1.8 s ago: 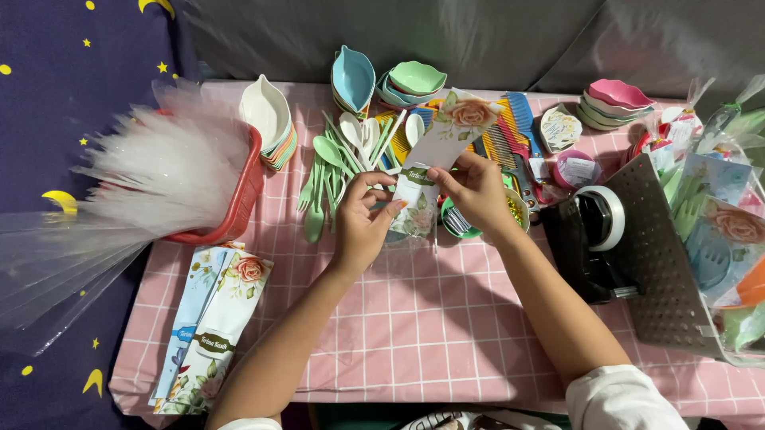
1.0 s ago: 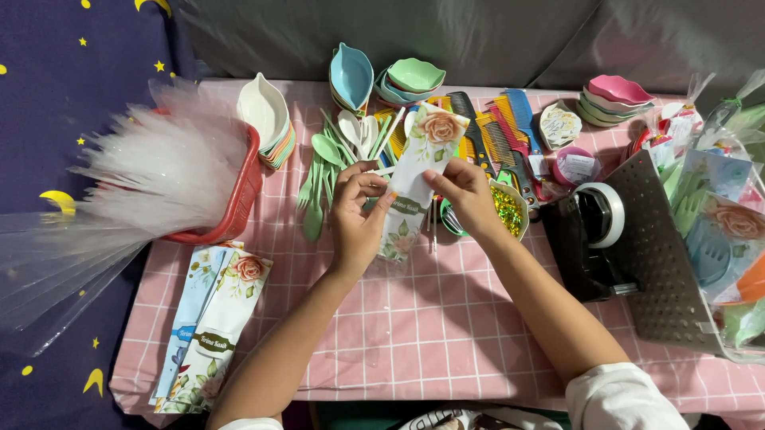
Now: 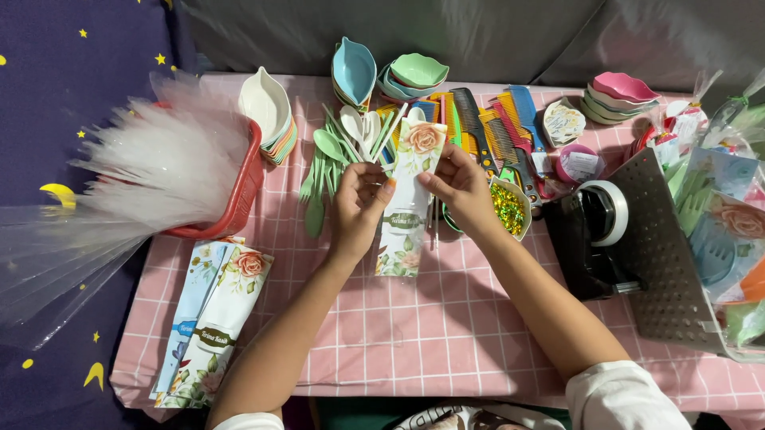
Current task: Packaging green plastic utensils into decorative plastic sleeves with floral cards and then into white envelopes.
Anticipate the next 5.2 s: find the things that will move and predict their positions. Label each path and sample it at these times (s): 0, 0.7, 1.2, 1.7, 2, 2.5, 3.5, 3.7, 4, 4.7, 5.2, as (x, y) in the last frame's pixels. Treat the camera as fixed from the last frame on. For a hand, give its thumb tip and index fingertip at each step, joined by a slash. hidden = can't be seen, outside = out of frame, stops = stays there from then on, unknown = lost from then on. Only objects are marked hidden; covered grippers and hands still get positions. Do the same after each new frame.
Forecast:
white floral card: (409, 197) (420, 184) (446, 163) (435, 173) (433, 174) (434, 175) (426, 181) (425, 181) (415, 194) (402, 230) (409, 220)
clear plastic sleeve: (400, 247) (412, 247) (433, 223) (433, 233) (431, 235) (430, 237) (426, 242) (426, 243) (418, 255) (423, 275) (425, 269)
green plastic spoon: hidden hidden hidden hidden hidden hidden (351, 149) (344, 150) (328, 132) (339, 151) (376, 159)
left hand: (392, 182)/(378, 169) (406, 191)/(401, 195) (353, 167)/(354, 171) (325, 184)/(311, 169) (304, 182)/(305, 165) (301, 163)/(304, 154) (365, 182)/(362, 174) (350, 176)/(351, 163) (348, 161)/(319, 139) (378, 175)/(362, 176) (401, 193)/(392, 183)
right hand: (414, 175)/(422, 157) (435, 158)/(438, 135) (460, 143)/(459, 131) (446, 151)/(443, 142) (444, 155)/(443, 144) (444, 155)/(443, 147) (441, 164)/(438, 154) (441, 163)/(439, 155) (427, 177)/(433, 139) (403, 219)/(394, 198) (403, 194)/(398, 182)

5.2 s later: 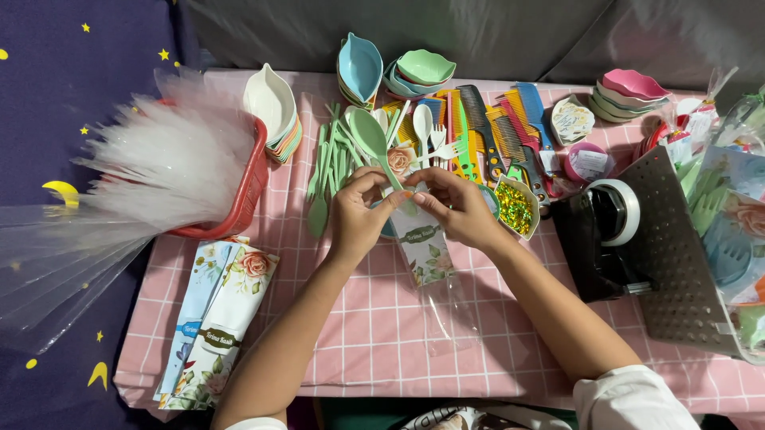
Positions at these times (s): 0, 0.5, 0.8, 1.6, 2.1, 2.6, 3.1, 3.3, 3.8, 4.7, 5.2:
white floral card: (416, 220) (432, 254) (430, 219) (448, 188) (446, 185) (443, 184) (439, 179) (433, 177) (398, 146) (303, 128) (321, 132)
clear plastic sleeve: (433, 270) (434, 312) (440, 272) (429, 238) (425, 239) (418, 237) (415, 231) (413, 226) (384, 197) (311, 188) (321, 192)
green plastic spoon: (382, 158) (435, 184) (444, 178) (500, 145) (481, 154) (468, 160) (444, 185) (437, 183) (397, 155) (303, 132) (323, 139)
left hand: (407, 192)/(398, 183) (442, 232)/(437, 218) (423, 213)/(419, 165) (436, 232)/(429, 192) (425, 227)/(422, 186) (420, 225)/(424, 186) (416, 211)/(418, 183) (420, 212)/(416, 178) (381, 188)/(377, 157) (302, 154)/(285, 135) (317, 155)/(304, 137)
right hand: (410, 194)/(405, 182) (438, 176)/(429, 170) (444, 163)/(441, 154) (511, 126)/(508, 118) (487, 135)/(515, 100) (472, 142)/(493, 100) (468, 146)/(469, 121) (456, 163)/(462, 113) (498, 144)/(511, 98) (356, 151)/(357, 149) (365, 160)/(368, 154)

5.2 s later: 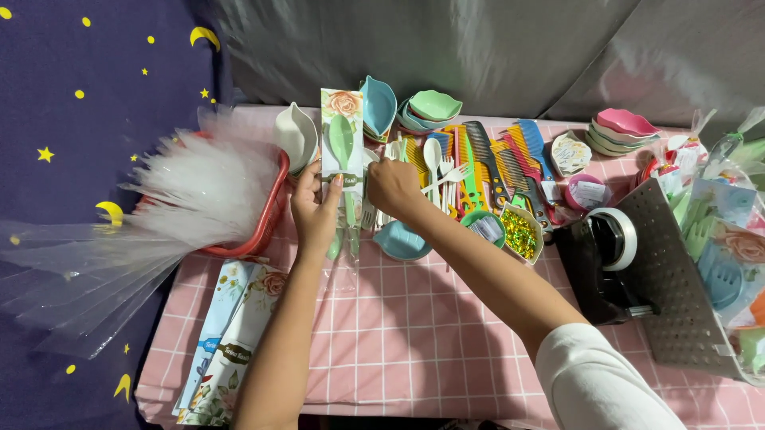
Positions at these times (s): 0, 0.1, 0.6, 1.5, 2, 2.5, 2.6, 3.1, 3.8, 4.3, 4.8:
white floral card: (342, 161) (343, 161) (336, 158) (424, 202) (434, 206) (434, 204) (433, 206) (429, 203) (423, 195) (415, 190) (395, 175)
clear plastic sleeve: (341, 215) (343, 215) (337, 215) (419, 242) (425, 247) (423, 244) (422, 245) (419, 247) (414, 238) (411, 235) (395, 224)
green plastic spoon: (344, 167) (346, 167) (338, 165) (426, 208) (434, 212) (435, 213) (434, 215) (431, 212) (423, 205) (419, 202) (397, 185)
green plastic fork: hidden hidden hidden (529, 109) (473, 124) (486, 120) (465, 132) (442, 151) (438, 162) (425, 189) (398, 187)
left hand: (338, 181)/(327, 165) (338, 180)/(328, 165) (332, 178)/(321, 165) (420, 223)/(409, 204) (424, 227)/(419, 205) (426, 228)/(421, 208) (422, 228)/(418, 210) (431, 230)/(417, 196) (429, 233)/(415, 197) (417, 225)/(405, 195) (405, 212)/(391, 183)
right hand: (379, 187)/(381, 181) (379, 181)/(385, 179) (368, 189)/(372, 180) (555, 90)/(507, 98) (487, 112)/(445, 117) (491, 106)/(464, 110) (454, 125)/(467, 84) (431, 157)/(452, 96) (452, 133)/(446, 103) (431, 156)/(420, 130) (438, 145)/(427, 137)

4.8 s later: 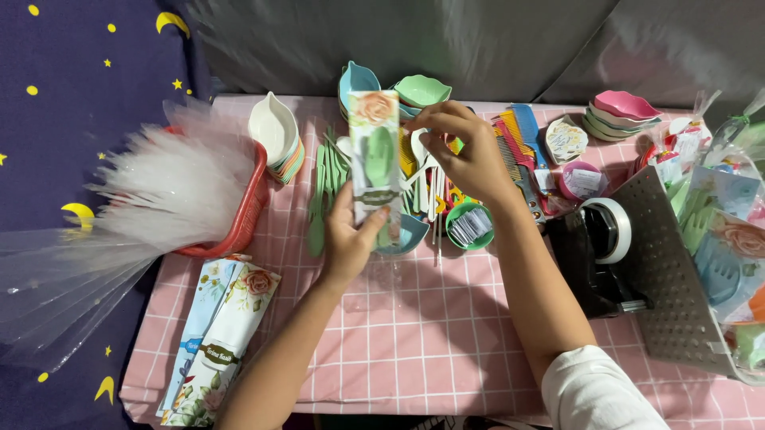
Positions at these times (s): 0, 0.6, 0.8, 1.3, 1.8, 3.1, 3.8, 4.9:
white floral card: (377, 170) (342, 179) (338, 180) (351, 187) (381, 200) (393, 206) (331, 181) (378, 197)
clear plastic sleeve: (378, 221) (347, 231) (345, 230) (354, 236) (375, 243) (382, 251) (340, 233) (370, 246)
green plastic spoon: (379, 180) (347, 189) (343, 189) (352, 196) (383, 210) (393, 217) (336, 188) (381, 206)
green plastic fork: (380, 183) (347, 192) (343, 193) (353, 200) (383, 213) (393, 219) (338, 193) (381, 211)
green plastic chopstick: hidden hidden hidden (406, 152) (504, 87) (392, 173) (324, 177) (373, 191)
left hand: (388, 209)/(373, 178) (352, 214)/(333, 185) (351, 214)/(332, 182) (362, 224)/(344, 189) (387, 237)/(377, 207) (396, 245)/(382, 208) (346, 209)/(324, 180) (384, 235)/(373, 206)
right hand: (419, 138)/(406, 129) (404, 183)/(401, 176) (408, 179)/(396, 175) (410, 172)/(407, 157) (496, 89)/(493, 78) (386, 165)/(396, 112) (404, 178)/(394, 173) (500, 89)/(484, 86)

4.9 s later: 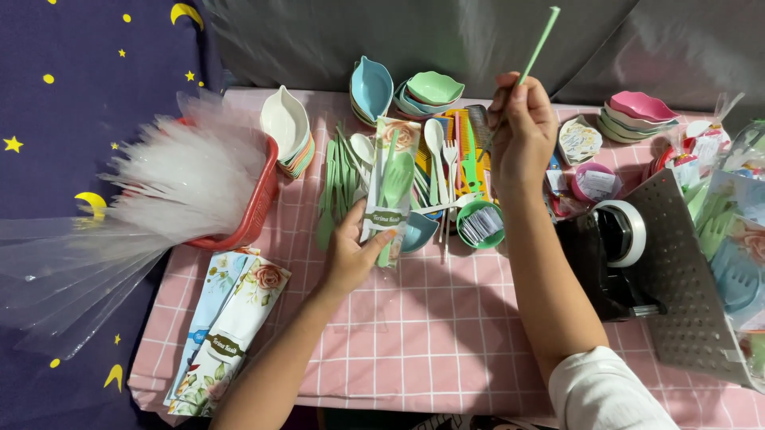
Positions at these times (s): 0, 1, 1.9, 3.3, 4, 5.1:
white floral card: (390, 193) (414, 208) (414, 209) (397, 207) (395, 226) (402, 200)
clear plastic sleeve: (380, 242) (397, 248) (396, 248) (395, 249) (395, 244) (403, 197)
green plastic spoon: (392, 203) (414, 217) (414, 216) (401, 219) (398, 233) (404, 211)
green plastic fork: (392, 208) (413, 220) (413, 220) (401, 223) (399, 238) (404, 215)
green plastic chopstick: (385, 188) (409, 202) (411, 203) (388, 212) (384, 227) (392, 204)
green plastic chopstick: (526, 72) (435, 133) (438, 138) (393, 212) (389, 227) (397, 205)
left hand: (394, 232)/(384, 202) (413, 249)/(407, 215) (401, 242)/(403, 207) (391, 235)/(377, 201) (394, 233)/(382, 194) (404, 238)/(386, 191)
right hand: (519, 86)/(502, 83) (425, 136)/(473, 54) (429, 138)/(464, 69) (411, 149)/(406, 131) (406, 169)/(400, 159) (417, 150)/(416, 133)

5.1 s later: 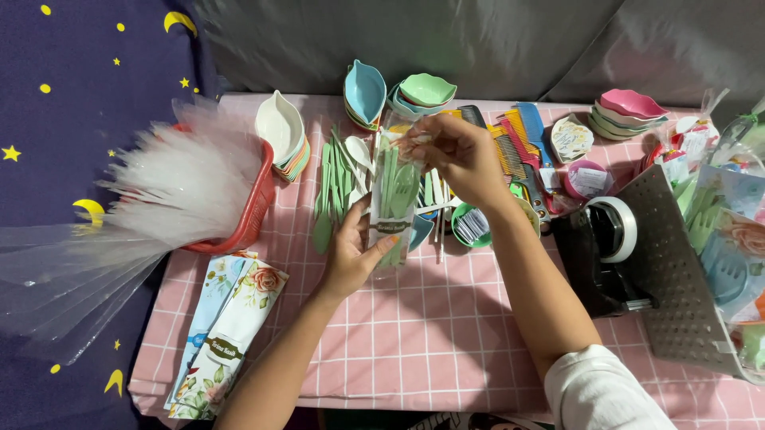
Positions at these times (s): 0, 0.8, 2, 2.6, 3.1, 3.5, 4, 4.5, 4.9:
white floral card: (396, 201) (417, 185) (421, 183) (409, 178) (410, 182) (413, 184) (395, 170) (405, 167) (396, 160)
clear plastic sleeve: (397, 197) (421, 179) (428, 162) (417, 155) (415, 163) (415, 164) (397, 149) (408, 146) (399, 139)
green plastic spoon: (398, 211) (417, 196) (421, 196) (412, 189) (412, 193) (413, 195) (400, 183) (407, 178) (399, 173)
green plastic fork: (398, 215) (416, 199) (420, 200) (412, 193) (412, 196) (413, 198) (400, 187) (408, 183) (399, 178)
green plastic chopstick: (386, 204) (409, 185) (409, 183) (401, 179) (402, 183) (403, 187) (386, 178) (393, 173) (385, 168)
green plastic chopstick: (391, 205) (415, 187) (415, 188) (406, 181) (407, 186) (408, 188) (391, 179) (398, 174) (391, 169)
left hand: (399, 238)/(380, 192) (402, 240)/(394, 210) (397, 238)/(399, 221) (399, 235)/(399, 214) (396, 234)/(395, 215) (401, 239)/(395, 212) (390, 233)/(383, 206) (399, 237)/(390, 205) (390, 233)/(377, 204)
right hand: (409, 151)/(408, 135) (452, 118)/(446, 121) (473, 95)/(488, 74) (416, 141)/(414, 106) (417, 136)/(407, 113) (418, 141)/(408, 127) (401, 148)/(434, 84) (408, 141)/(419, 101) (404, 154)/(412, 133)

